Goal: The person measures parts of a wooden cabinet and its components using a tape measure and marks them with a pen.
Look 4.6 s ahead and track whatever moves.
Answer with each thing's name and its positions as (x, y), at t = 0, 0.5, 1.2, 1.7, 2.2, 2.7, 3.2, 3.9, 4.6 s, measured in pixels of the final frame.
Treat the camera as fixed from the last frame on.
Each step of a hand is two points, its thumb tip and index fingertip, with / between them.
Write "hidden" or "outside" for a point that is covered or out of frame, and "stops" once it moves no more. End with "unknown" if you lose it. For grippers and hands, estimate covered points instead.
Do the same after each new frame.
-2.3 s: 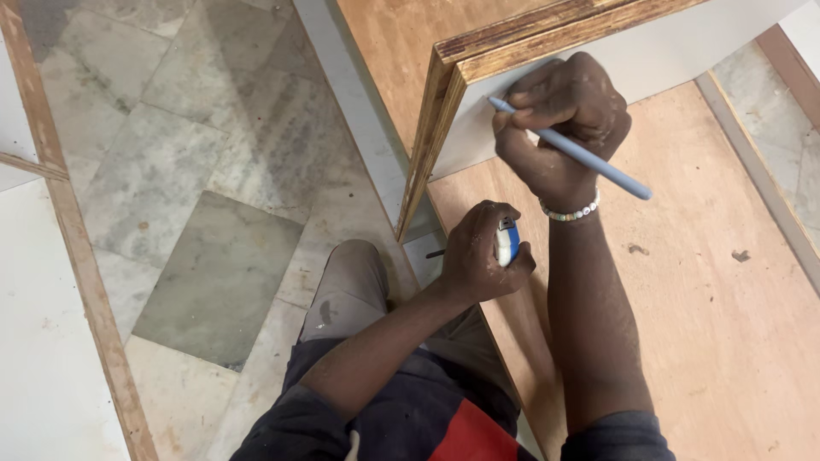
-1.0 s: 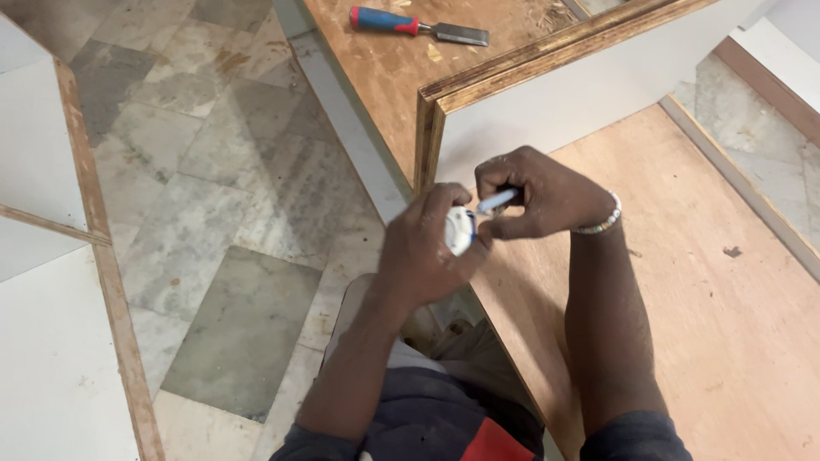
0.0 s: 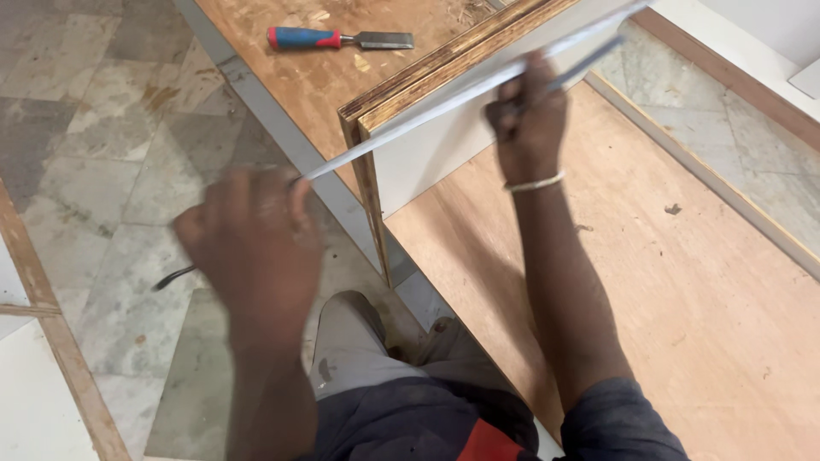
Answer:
light blue pen: (579, 67) (576, 57) (561, 45) (547, 52) (504, 121) (465, 152) (469, 147) (474, 137) (475, 134)
blue and white tape measure: (305, 179) (291, 212) (343, 156) (362, 132) stops
left hand: (299, 183)/(282, 180) (288, 217)/(277, 226) (335, 173)/(320, 149) (338, 171)/(329, 148) (338, 166)/(330, 135) (338, 167)/(341, 129) (335, 169)/(338, 121) (341, 164)/(341, 148) (341, 166)/(337, 131)
right hand: (539, 56)/(522, 80) (553, 40)/(531, 61) (522, 37)/(505, 68) (508, 43)/(496, 86) (462, 103)/(450, 118) (401, 135)/(425, 144) (405, 132)/(425, 136) (407, 127)/(426, 124) (410, 124)/(426, 121)

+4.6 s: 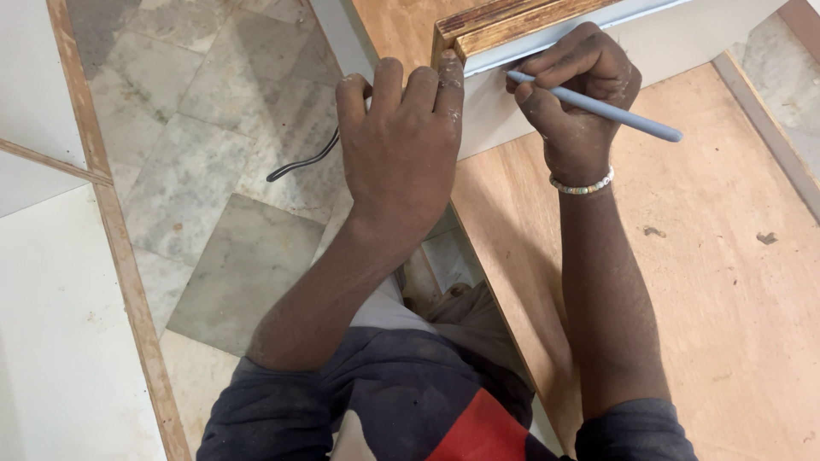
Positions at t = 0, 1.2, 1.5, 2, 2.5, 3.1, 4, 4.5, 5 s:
light blue pen: (594, 105) (576, 112) (570, 115) (566, 116) (564, 116) (562, 124) (644, 63) (631, 56) (645, 52)
blue and white tape measure: (469, 74) (468, 70) (467, 70) (469, 69) (466, 72) (468, 73) (458, 80) (452, 90) (450, 91)
left hand: (438, 104)/(446, 64) (432, 100)/(445, 66) (432, 103)/(440, 73) (431, 100)/(446, 63) (429, 106)/(448, 54) (432, 99)/(450, 50) (439, 99)/(443, 75) (436, 125)/(441, 81) (418, 115)/(424, 94)
right hand: (524, 77)/(543, 78) (505, 84)/(526, 93) (503, 85)/(524, 92) (500, 84)/(521, 94) (497, 88)/(516, 96) (502, 92)/(518, 104) (600, 35)/(684, 3) (597, 39)/(688, 8) (601, 54)/(692, 12)

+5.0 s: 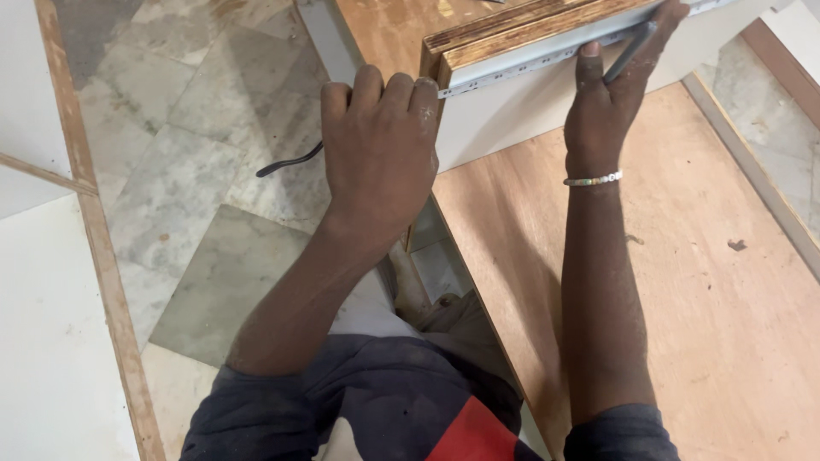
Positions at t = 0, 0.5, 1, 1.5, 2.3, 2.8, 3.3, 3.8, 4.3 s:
light blue pen: (628, 54) (628, 62) (655, 65) (693, 115) (404, 251) (404, 246) (378, 258) (415, 221) (485, 179)
blue and white tape measure: (443, 93) (420, 102) (423, 107) (419, 171) (381, 295) (387, 293) (380, 266) (368, 256) (376, 244)
left hand: (414, 118)/(419, 96) (392, 129)/(399, 89) (401, 136)/(406, 99) (407, 185)/(404, 179) (395, 262)/(402, 269) (408, 284)/(403, 240) (343, 237)/(374, 233) (378, 278)/(364, 212) (395, 253)/(382, 232)
right hand: (586, 57)/(670, 15) (586, 58)/(658, 23) (608, 49)/(679, 19) (654, 86)/(712, 59) (409, 257)/(384, 220) (393, 258)/(394, 244) (368, 291)/(377, 232) (391, 242)/(392, 229) (462, 192)/(454, 201)

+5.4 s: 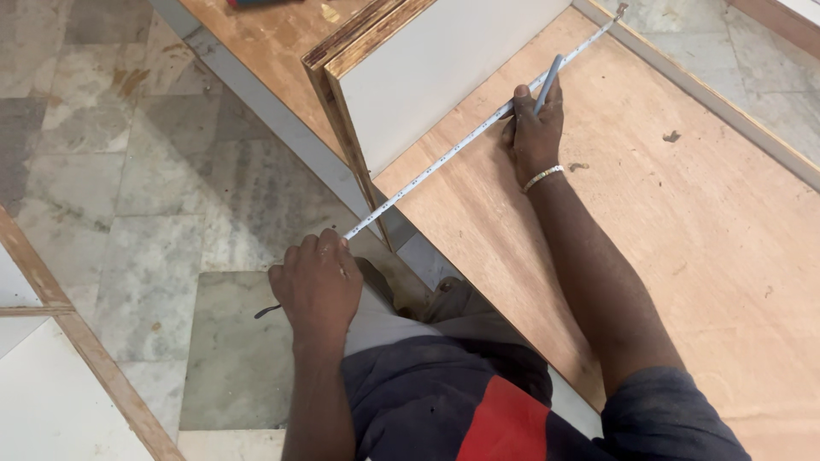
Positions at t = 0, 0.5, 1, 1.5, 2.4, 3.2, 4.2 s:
light blue pen: (546, 87) (548, 85) (555, 66) (522, 64) (494, 83) (496, 80) (501, 73)
blue and white tape measure: (347, 237) (348, 244) (340, 223) (334, 200) (350, 188) (353, 188) (338, 199)
left hand: (341, 244)/(336, 249) (342, 251)/(337, 255) (334, 229)/(328, 234) (328, 203)/(321, 210) (344, 189)/(339, 197) (350, 190)/(344, 196) (340, 194)/(335, 190)
right hand: (520, 89)/(550, 66) (523, 81)/(540, 61) (523, 52)/(523, 61) (497, 61)/(483, 68) (467, 97)/(500, 66) (469, 92)/(508, 58) (469, 84)/(514, 46)

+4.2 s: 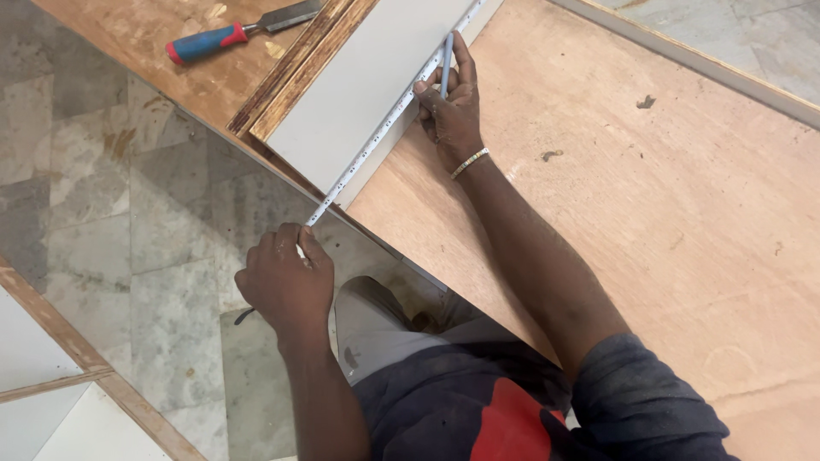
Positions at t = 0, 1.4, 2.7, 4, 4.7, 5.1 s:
light blue pen: (446, 68) (418, 257) (466, 202) (461, 265) stops
blue and white tape measure: (305, 238) (345, 313) (366, 228) (402, 208) stops
left hand: (304, 234)/(299, 231) (368, 309)/(335, 266) (332, 226)/(366, 195) (343, 226)/(389, 192) stops
right hand: (413, 88)/(454, 34) (391, 284)/(413, 290) (439, 210)/(432, 208) (414, 290)/(428, 282) stops

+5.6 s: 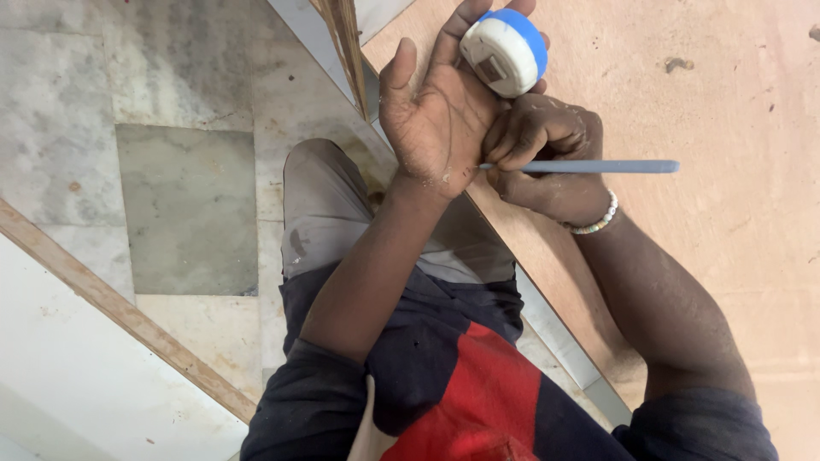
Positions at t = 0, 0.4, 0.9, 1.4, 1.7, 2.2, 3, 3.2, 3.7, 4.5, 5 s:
light blue pen: (580, 166) (570, 167) (580, 166) (570, 170) (625, 136) (684, 55) outside (818, 92) (533, 52) outside outside
blue and white tape measure: (505, 53) (504, 51) (506, 49) (501, 51) (501, 58) (568, 101) (560, 10) (494, 118) (501, 73) (496, 106) (489, 97)
left hand: (394, 50)/(481, 15) (394, 47)/(483, 10) (397, 45)/(484, 6) (396, 42)/(480, 3) (420, 39)/(485, 8) (583, 99)/outside (533, 38)/(527, 20) (521, 33)/(540, 41) outside unknown
right hand: (490, 171)/(517, 172) (488, 171)/(512, 170) (494, 163)/(522, 166) (492, 168)/(516, 173) (520, 170)/(547, 162) (611, 53)/(593, 48) (737, 17)/(728, 17) (674, 92)/outside (505, 61)/outside outside outside

